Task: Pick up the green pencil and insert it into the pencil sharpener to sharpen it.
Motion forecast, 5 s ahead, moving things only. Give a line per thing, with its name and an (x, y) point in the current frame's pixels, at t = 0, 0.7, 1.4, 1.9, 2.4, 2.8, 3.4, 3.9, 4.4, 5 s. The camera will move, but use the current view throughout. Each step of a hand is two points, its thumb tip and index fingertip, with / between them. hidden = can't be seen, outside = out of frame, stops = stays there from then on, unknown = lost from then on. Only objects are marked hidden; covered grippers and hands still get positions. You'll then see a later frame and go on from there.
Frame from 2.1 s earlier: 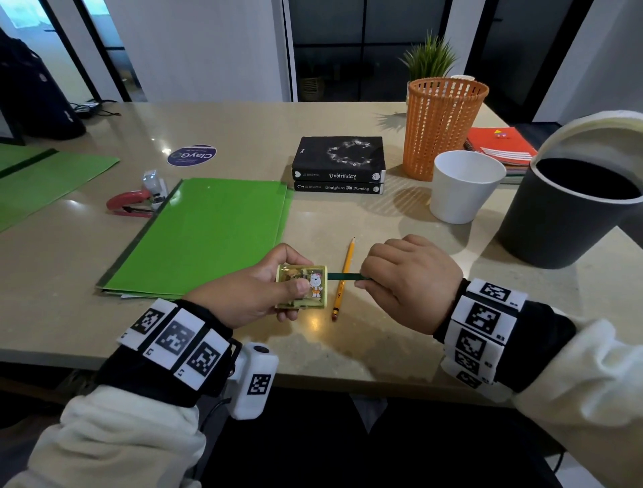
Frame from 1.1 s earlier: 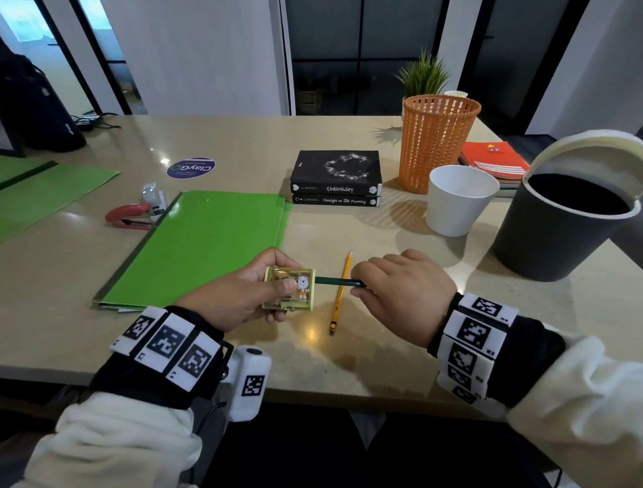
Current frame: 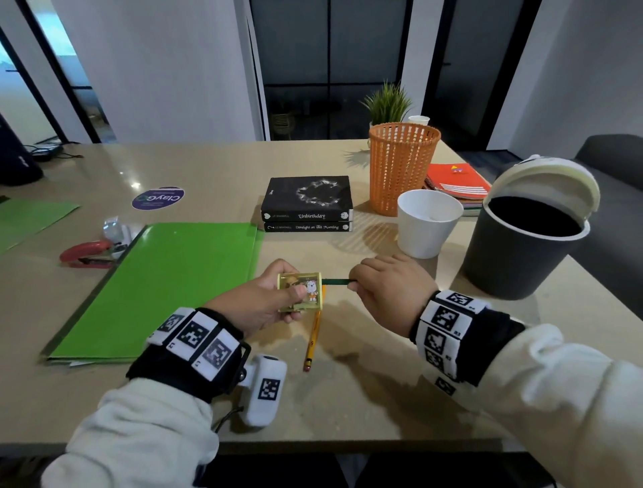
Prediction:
green pencil: (342, 282) (340, 289) (340, 299) (338, 296) (335, 297) (333, 300) (337, 298) (336, 298) (333, 301) (330, 300)
yellow pencil sharpener: (300, 292) (300, 299) (302, 306) (295, 308) (296, 308) (296, 308) (293, 309) (293, 309) (292, 309) (259, 298)
left hand: (307, 288)/(301, 283) (311, 302)/(306, 294) (315, 312)/(307, 301) (304, 308)/(299, 301) (306, 313)/(300, 300) (306, 314)/(298, 300) (304, 314)/(299, 302) (304, 313)/(296, 299) (303, 316)/(297, 300) (276, 307)/(265, 292)
right hand: (351, 281)/(357, 288) (347, 288)/(357, 290) (352, 292)/(356, 300) (343, 297)/(354, 299) (346, 294)/(349, 299) (344, 297)/(348, 303) (343, 298)/(351, 299) (342, 296)/(350, 301) (342, 297)/(348, 303) (339, 298)/(347, 305)

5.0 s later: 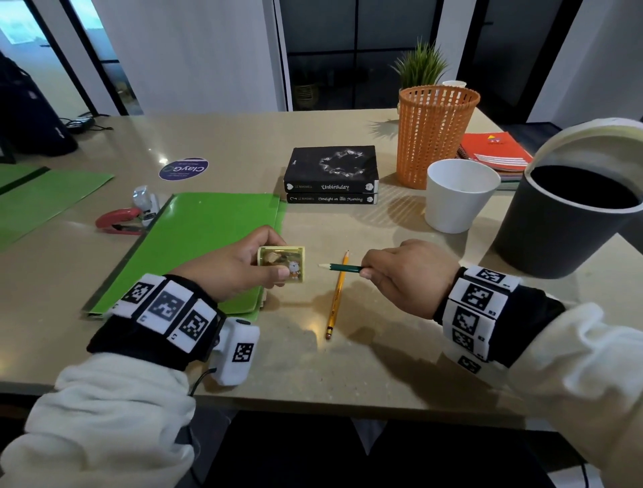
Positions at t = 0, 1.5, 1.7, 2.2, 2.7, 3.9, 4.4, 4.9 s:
green pencil: (353, 269) (378, 244) (376, 245) (379, 190) (372, 163) (383, 154) (375, 170) (371, 188)
yellow pencil sharpener: (281, 264) (291, 258) (299, 256) (330, 192) (335, 157) (340, 160) (317, 172) (332, 186)
left hand: (298, 273)/(287, 258) (299, 268)/(302, 233) (304, 260)/(307, 234) (341, 185)/(343, 180) (351, 145)/(347, 151) (367, 154)/(345, 148) (348, 165)/(323, 167) (364, 190)/(340, 170)
right hand: (362, 266)/(370, 275) (398, 248)/(380, 238) (393, 247)/(381, 244) (393, 190)/(386, 198) (375, 164)/(377, 170) (394, 150)/(393, 161) (385, 174)/(388, 178) (376, 181)/(405, 200)

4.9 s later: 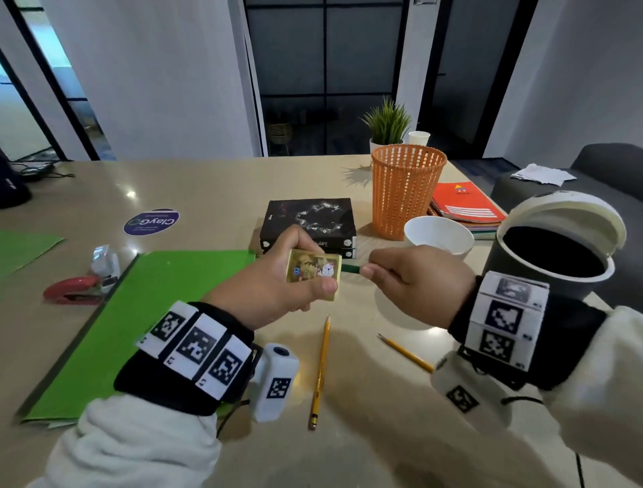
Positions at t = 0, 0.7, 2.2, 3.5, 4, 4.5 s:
green pencil: (354, 269) (350, 259) (359, 257) (360, 255) (347, 249) (342, 249)
yellow pencil sharpener: (313, 274) (302, 265) (310, 265) (313, 256) (302, 256) (292, 259)
left hand: (347, 281)/(321, 254) (330, 254)/(306, 250) (335, 271)/(317, 249) (337, 264)/(311, 237) (326, 262)/(302, 239) (310, 257)/(294, 244)
right hand: (358, 262)/(389, 282) (363, 260)/(382, 270) (372, 264)/(380, 259) (366, 252)/(373, 268) (358, 246)/(368, 256) (359, 258)/(363, 251)

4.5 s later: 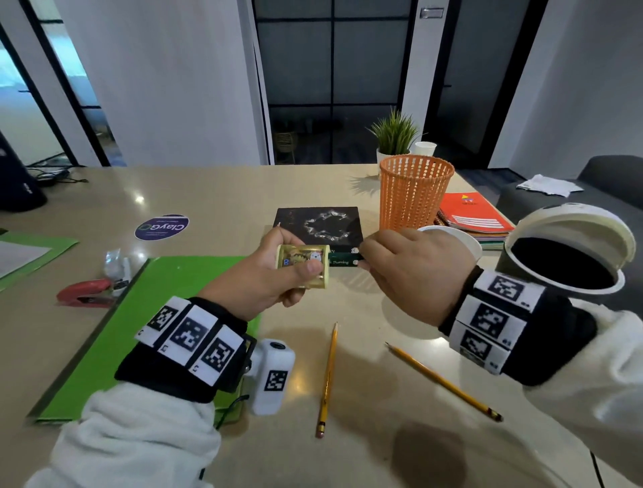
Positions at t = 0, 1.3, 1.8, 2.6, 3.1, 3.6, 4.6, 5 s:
green pencil: (352, 257) (369, 284) (372, 287) (363, 282) (365, 294) (358, 305) (354, 318) (351, 300)
yellow pencil sharpener: (303, 266) (281, 264) (291, 273) (293, 276) (314, 293) (315, 300) (309, 311) (298, 302)
left hand: (321, 264)/(305, 251) (296, 277)/(283, 247) (299, 287)/(294, 255) (307, 301)/(298, 258) (334, 307)/(325, 273) (337, 318)/(326, 284) (326, 327)/(317, 293) (328, 316)/(305, 287)
right hand: (368, 266)/(372, 259) (381, 282)/(384, 299) (377, 296)/(380, 292) (378, 284)/(362, 276) (370, 295)/(380, 294) (363, 302)/(366, 312) (359, 314)/(365, 326) (360, 309)/(369, 303)

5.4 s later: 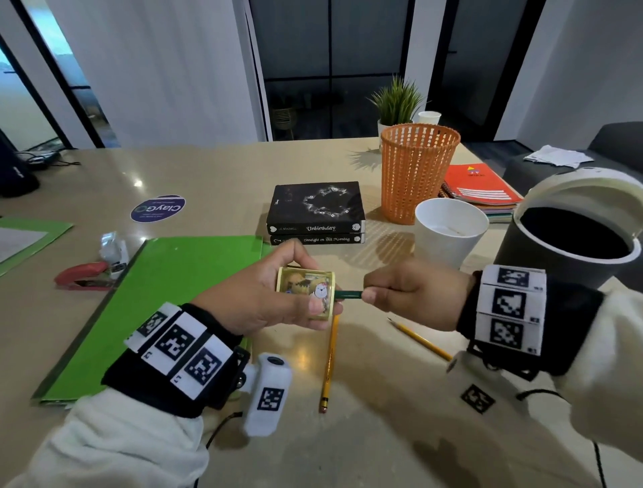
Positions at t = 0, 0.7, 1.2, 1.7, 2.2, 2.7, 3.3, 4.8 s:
green pencil: (354, 294) (349, 289) (345, 299) (347, 298) (345, 299) (339, 295) (337, 255) (339, 270)
yellow pencil sharpener: (305, 293) (289, 286) (291, 292) (269, 284) (291, 287) (290, 280) (284, 255) (296, 256)
left hand: (321, 309)/(314, 274) (304, 301)/(301, 270) (313, 321)/(304, 276) (287, 300)/(281, 267) (313, 302)/(312, 254) (312, 300)/(313, 241) (301, 251)/(297, 215) (321, 257)/(311, 219)
right hand: (356, 288)/(388, 306) (355, 290)/(365, 291) (348, 292)/(371, 314) (357, 300)/(364, 303) (350, 302)/(357, 301) (347, 297)/(354, 299) (367, 258)/(356, 245) (341, 272)/(357, 278)

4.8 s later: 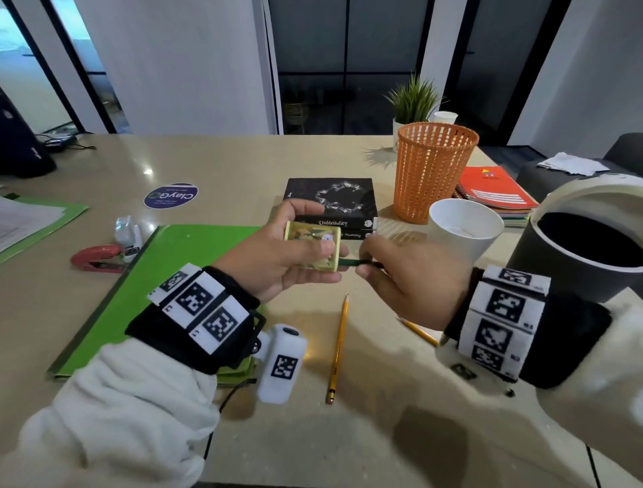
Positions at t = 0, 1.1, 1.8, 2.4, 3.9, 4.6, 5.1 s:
green pencil: (355, 263) (358, 249) (359, 283) (356, 265) (362, 254) (363, 270) (368, 259)
yellow pencil sharpener: (312, 247) (314, 242) (332, 266) (320, 254) (323, 250) (338, 257) (339, 249)
left hand: (338, 248)/(329, 211) (333, 237)/(328, 224) (362, 283)/(345, 247) (339, 243)/(328, 236) (335, 228)/(328, 233) (349, 230)/(339, 237) (335, 214)/(334, 231)
right hand: (357, 265)/(372, 272) (370, 254)/(380, 249) (356, 274)/(378, 294) (366, 264)/(387, 275) (372, 257)/(388, 262) (361, 259)/(388, 275) (373, 259)/(399, 275)

